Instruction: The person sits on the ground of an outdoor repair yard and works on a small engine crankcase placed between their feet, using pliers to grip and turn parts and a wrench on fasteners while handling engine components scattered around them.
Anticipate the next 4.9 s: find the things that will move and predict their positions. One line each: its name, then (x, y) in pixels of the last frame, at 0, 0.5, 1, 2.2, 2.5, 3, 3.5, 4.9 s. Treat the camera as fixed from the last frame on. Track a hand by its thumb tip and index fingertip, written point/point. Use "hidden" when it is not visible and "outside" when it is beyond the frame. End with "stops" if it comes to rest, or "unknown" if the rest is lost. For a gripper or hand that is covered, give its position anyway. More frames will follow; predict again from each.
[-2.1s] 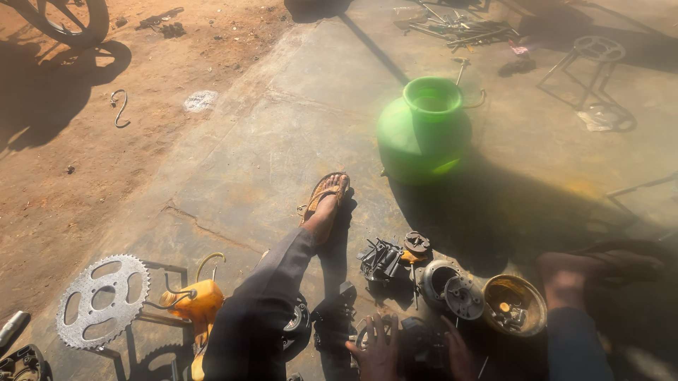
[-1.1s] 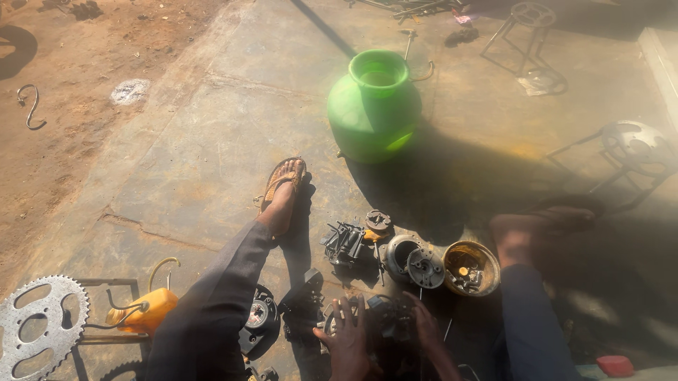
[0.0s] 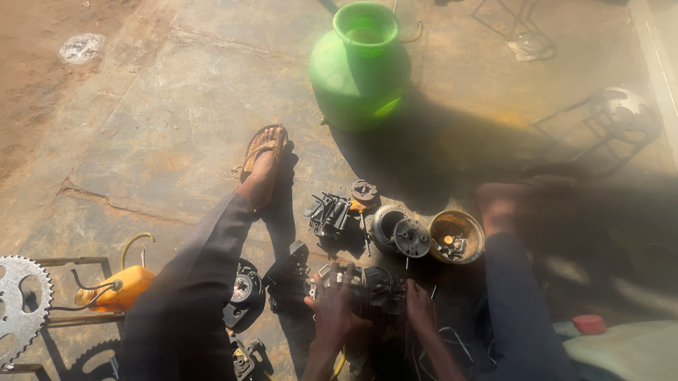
small dark engine crankcase: (371, 293) (377, 307) (360, 299) (343, 270) (342, 279) (355, 310) (362, 316) (351, 306)
left hand: (357, 279)/(342, 233) (344, 325)/(362, 269) (324, 302)/(355, 260) (326, 281)/(337, 240) (323, 286)/(329, 251) (327, 322)/(323, 316) (356, 339)/(358, 326) (368, 353)/(363, 332)
right hand: (410, 277)/(405, 285) (415, 321)/(415, 325) (390, 334)/(398, 299) (362, 304)/(350, 276) (364, 309)/(368, 290) (379, 337)/(393, 326) (382, 351)/(387, 337) (376, 340)/(378, 329)

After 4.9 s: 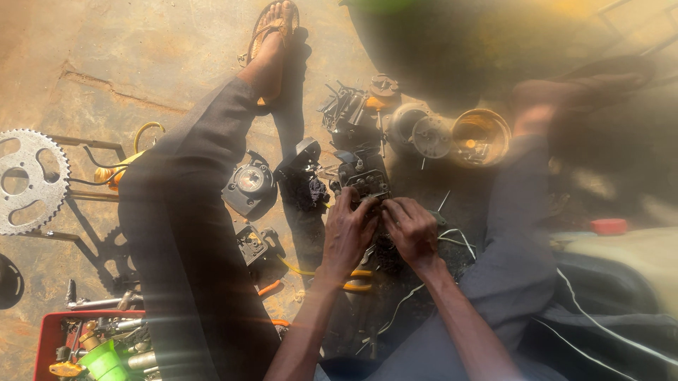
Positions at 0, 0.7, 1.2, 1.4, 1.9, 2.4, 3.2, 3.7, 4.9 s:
small dark engine crankcase: (362, 178) (357, 174) (356, 178) (354, 180) (353, 184) (359, 170) (347, 146) (344, 149) (353, 151)
small round black cam gear: hidden hidden hidden hidden hidden hidden (414, 202) (410, 181) (382, 172)
left hand: (376, 219)/(373, 200) (364, 208)/(363, 198) (377, 227)/(378, 211) (374, 230)/(372, 213) (377, 235)/(373, 221) (370, 210)/(376, 197) (357, 181)/(365, 175) (354, 187)/(361, 182) (365, 188)/(369, 177)
right hand: (385, 211)/(388, 200) (378, 207)/(380, 195) (380, 218)/(381, 201) (375, 223)/(375, 206) (381, 215)/(380, 206) (413, 202)/(415, 196) (415, 208)/(423, 195) (410, 163)/(407, 174) (383, 183)/(384, 167)

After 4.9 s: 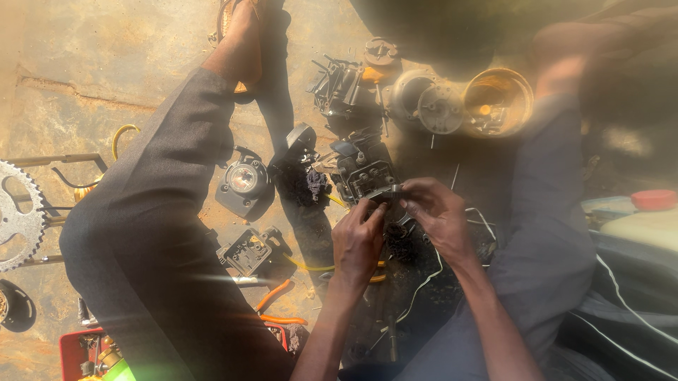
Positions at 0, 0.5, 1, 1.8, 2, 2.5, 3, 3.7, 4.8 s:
small dark engine crankcase: (363, 173) (366, 174) (369, 175) (367, 181) (366, 181) (368, 180) (370, 181) (377, 186) (395, 186)
small round black cam gear: (400, 195) (411, 197) (395, 201) (392, 213) (391, 213) (416, 218) (397, 221) (406, 220) hidden
left hand: (382, 215)/(386, 203) (384, 218)/(386, 204) (385, 221)/(388, 214) (380, 225)/(376, 207) (380, 225)/(377, 206) (381, 222)/(375, 204) (385, 224)/(384, 204) (394, 228)/(393, 206) (401, 228)/(412, 205)
right hand: (403, 208)/(403, 190) (409, 208)/(416, 182) (400, 210)/(400, 191) (401, 217)/(394, 202) (401, 219)/(395, 202) (392, 220)/(401, 197) (409, 218)/(396, 202) (397, 226)/(406, 203) (406, 229)/(403, 217)

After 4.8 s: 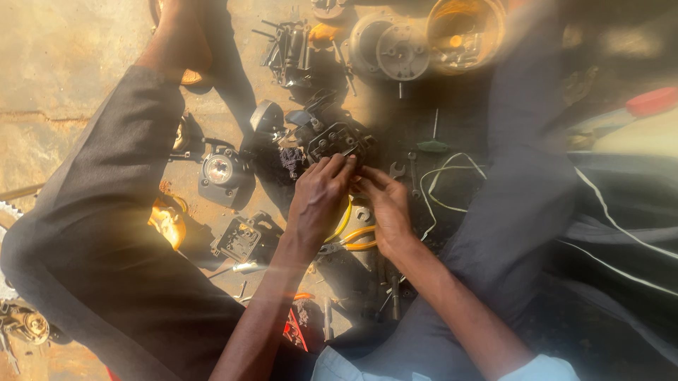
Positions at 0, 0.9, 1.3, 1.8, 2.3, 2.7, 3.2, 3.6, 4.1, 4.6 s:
small dark engine crankcase: (335, 138) (342, 141) (334, 150) (327, 150) (318, 150) (319, 149) (324, 150) (324, 151) (315, 149) (313, 150)
left hand: (347, 179)/(352, 153) (342, 169)/(352, 162) (338, 177)/(339, 170) (336, 179)/(339, 163) (332, 180)/(331, 169) (336, 177)/(335, 163) (326, 183)/(337, 172) (324, 183)/(334, 173) (322, 188)/(327, 174) (319, 186)/(327, 171)
right hand: (358, 179)/(355, 168) (358, 178)/(352, 172) (345, 189)/(340, 180) (344, 196)/(342, 183) (330, 208)/(341, 180) (329, 199)/(332, 180) (330, 192)/(336, 184) (336, 194)/(336, 186) (331, 193)/(331, 187) (339, 186)/(341, 177)

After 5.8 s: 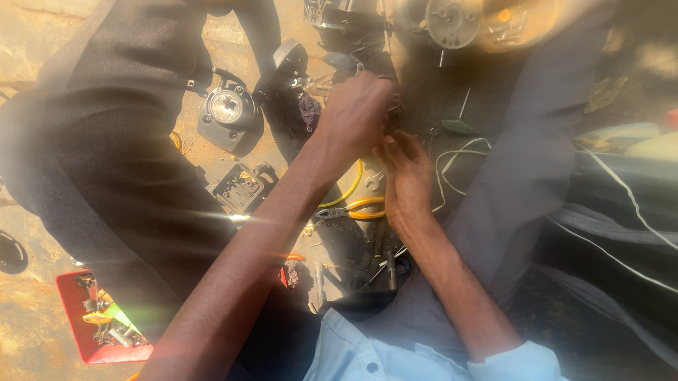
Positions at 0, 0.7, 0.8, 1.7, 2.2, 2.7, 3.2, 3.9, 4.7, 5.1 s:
small dark engine crankcase: (369, 90) (363, 92) (364, 91) (357, 92) (358, 93) (355, 91) (349, 89) (344, 90) (348, 90) (353, 89)
left hand: (377, 117)/(378, 105) (378, 116)/(381, 104) (377, 114)/(382, 102) (372, 129)/(386, 108) (376, 121)/(392, 91) (382, 129)/(391, 107) (376, 120)/(380, 114) (365, 129)/(372, 117) (364, 128)/(371, 110) (369, 125)/(372, 110)
right hand: (390, 141)/(391, 133) (378, 157)/(381, 136) (376, 157)/(381, 136) (384, 139)/(384, 135) (381, 133)/(382, 134) (385, 139)/(384, 137) (382, 136)/(382, 132) (377, 138)/(379, 136) (375, 136)/(380, 135) (379, 140)/(384, 134)

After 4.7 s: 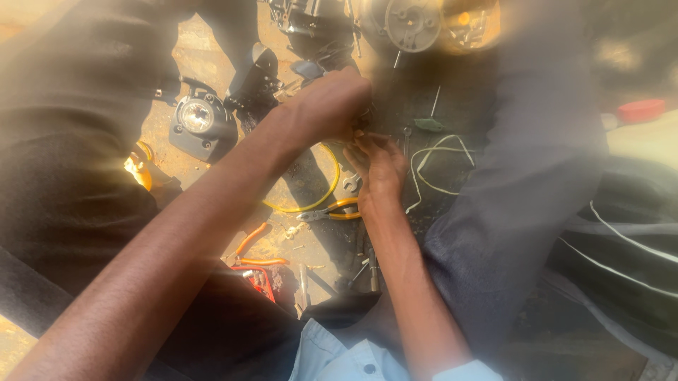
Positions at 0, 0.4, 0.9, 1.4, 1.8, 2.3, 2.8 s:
left hand: (349, 131)/(355, 113) (354, 128)/(356, 113) (356, 120)/(361, 108) (355, 116)/(367, 101) (350, 125)/(364, 107) (357, 122)/(374, 95) (362, 111)/(373, 96)
right hand: (360, 138)/(365, 137) (364, 143)/(369, 136) (348, 158)/(362, 131) (350, 160)/(360, 132) (358, 159)/(366, 135) (352, 158)/(365, 134) (353, 154)/(364, 133)

